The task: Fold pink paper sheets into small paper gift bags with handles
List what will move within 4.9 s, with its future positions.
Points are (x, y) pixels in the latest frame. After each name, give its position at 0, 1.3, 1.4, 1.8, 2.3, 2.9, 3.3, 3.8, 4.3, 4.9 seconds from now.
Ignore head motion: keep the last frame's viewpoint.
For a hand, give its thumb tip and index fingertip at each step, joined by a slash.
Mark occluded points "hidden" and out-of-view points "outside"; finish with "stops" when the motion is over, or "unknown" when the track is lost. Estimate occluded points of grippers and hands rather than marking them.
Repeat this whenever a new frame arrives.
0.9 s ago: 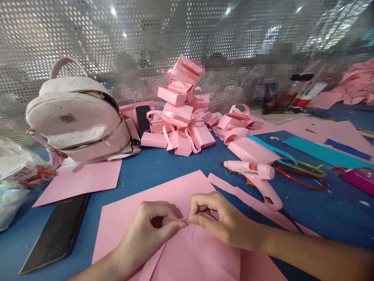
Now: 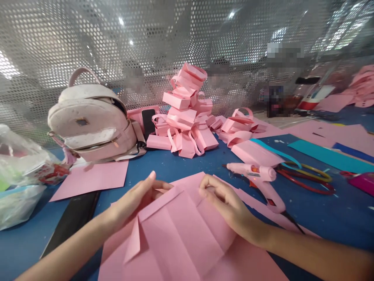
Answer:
creased pink paper sheet: (178, 233) (181, 207) (181, 207) (180, 206) (179, 218) (181, 249) (188, 255) (186, 252) (186, 254) (181, 252)
left hand: (160, 174)/(176, 193) (157, 200)/(164, 168) (156, 199)/(163, 166) (152, 195)/(162, 169) (159, 183)/(159, 199) (172, 205)/(149, 216) (184, 221)/(155, 232) (183, 222)/(158, 235) (183, 223)/(160, 238) (179, 222)/(166, 243)
right hand: (200, 187)/(207, 199) (196, 183)/(196, 177) (196, 183)/(195, 177) (199, 181)/(195, 177) (197, 186)/(194, 187) (191, 206)/(201, 215) (189, 211)/(197, 219) (192, 210)/(199, 217) (194, 215)/(205, 220) (191, 213)/(206, 218)

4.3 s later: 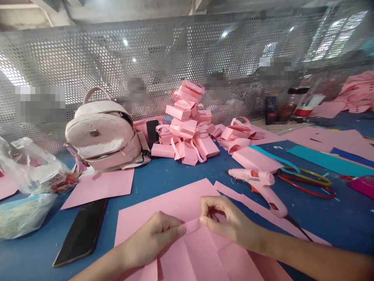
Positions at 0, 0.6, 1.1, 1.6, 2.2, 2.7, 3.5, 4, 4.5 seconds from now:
creased pink paper sheet: (194, 254) (190, 253) (189, 256) (185, 250) (184, 247) (188, 239) (199, 264) (202, 273) (202, 270)
left hand: (190, 225)/(169, 241) (186, 223)/(174, 246) (184, 224)/(167, 241) (179, 220)/(165, 238) (173, 213)/(158, 229) (161, 190)/(158, 209) (191, 227)/(165, 242) (197, 239)/(174, 250) (196, 232)/(171, 249)
right hand: (200, 218)/(210, 223) (197, 216)/(211, 221) (198, 222)/(222, 228) (204, 219)/(228, 226) (206, 218)/(231, 223) (215, 199)/(234, 219) (201, 241)/(211, 243) (192, 241)/(208, 244) (200, 236)/(214, 241)

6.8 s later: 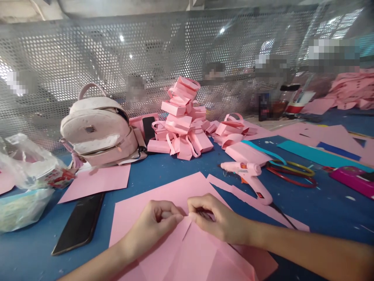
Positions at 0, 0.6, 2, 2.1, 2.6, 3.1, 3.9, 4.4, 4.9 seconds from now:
creased pink paper sheet: (190, 253) (185, 237) (176, 230) (176, 231) (175, 229) (171, 228) (171, 228) (173, 225) (177, 234)
left hand: (185, 214)/(178, 228) (174, 196)/(165, 211) (165, 200)/(147, 212) (164, 200)/(147, 213) (162, 196)/(158, 211) (160, 195)/(158, 208) (160, 193)/(157, 207) (160, 192)/(152, 206) (167, 202)/(145, 207)
right hand: (189, 216)/(203, 222) (190, 199)/(207, 207) (190, 197)/(213, 203) (191, 196)/(213, 203) (190, 201)/(216, 205) (188, 212)/(212, 211) (190, 219)/(209, 212) (191, 190)/(207, 203) (188, 196)/(212, 202)

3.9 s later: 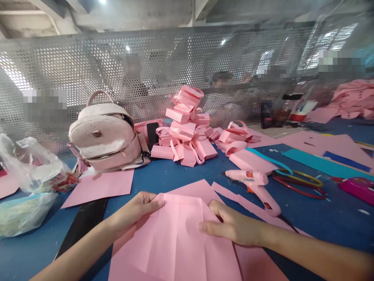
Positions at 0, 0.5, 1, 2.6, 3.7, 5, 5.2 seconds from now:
creased pink paper sheet: (178, 239) (179, 236) (183, 246) (182, 240) (172, 219) (180, 231) (178, 236)
left hand: (167, 202)/(162, 216) (167, 200)/(157, 215) (173, 211)/(150, 216) (160, 189)/(160, 194) (150, 183)/(150, 186) (155, 199)/(155, 193) (152, 200)/(153, 196)
right hand: (197, 231)/(216, 224) (198, 199)/(213, 213) (195, 206)/(219, 213) (198, 197)/(220, 211) (203, 188)/(196, 186) (199, 193)/(193, 191) (197, 194)/(194, 193)

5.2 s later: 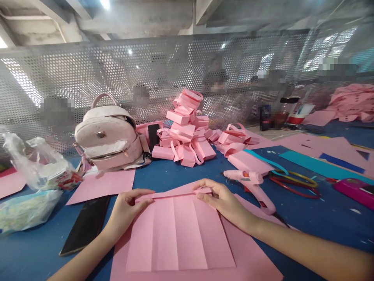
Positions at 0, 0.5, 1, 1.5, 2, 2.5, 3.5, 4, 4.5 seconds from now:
creased pink paper sheet: (176, 230) (174, 236) (174, 238) (174, 234) (175, 236) (166, 240) (183, 235) (172, 244) (160, 261)
left hand: (153, 197)/(154, 194) (150, 192)/(147, 205) (150, 192)/(137, 208) (148, 192)/(133, 208) (152, 194)/(147, 200) (149, 187)/(147, 198) (146, 231)/(155, 210) (145, 246)/(145, 228) (151, 245)/(146, 223)
right hand: (195, 191)/(192, 191) (196, 189)/(194, 200) (196, 186)/(213, 202) (197, 189)/(206, 206) (199, 188)/(218, 199) (196, 202)/(215, 218) (201, 210)/(199, 207) (198, 236)/(193, 224) (208, 205)/(196, 180)

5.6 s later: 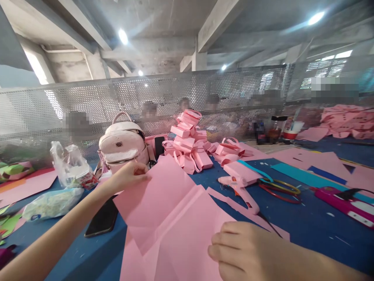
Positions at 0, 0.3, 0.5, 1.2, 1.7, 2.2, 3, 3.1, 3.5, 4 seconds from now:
creased pink paper sheet: (172, 215) (174, 217) (175, 218) (180, 220) (177, 208) (176, 212) (179, 208) stops
left hand: (153, 178)/(144, 181) (154, 175)/(144, 178) (154, 174)/(145, 178) (159, 177)/(167, 179) (151, 179)/(145, 168) (154, 186)/(148, 196) (152, 188)/(153, 192) (150, 187)/(153, 193) (150, 190)/(156, 193) (153, 190)/(156, 195)

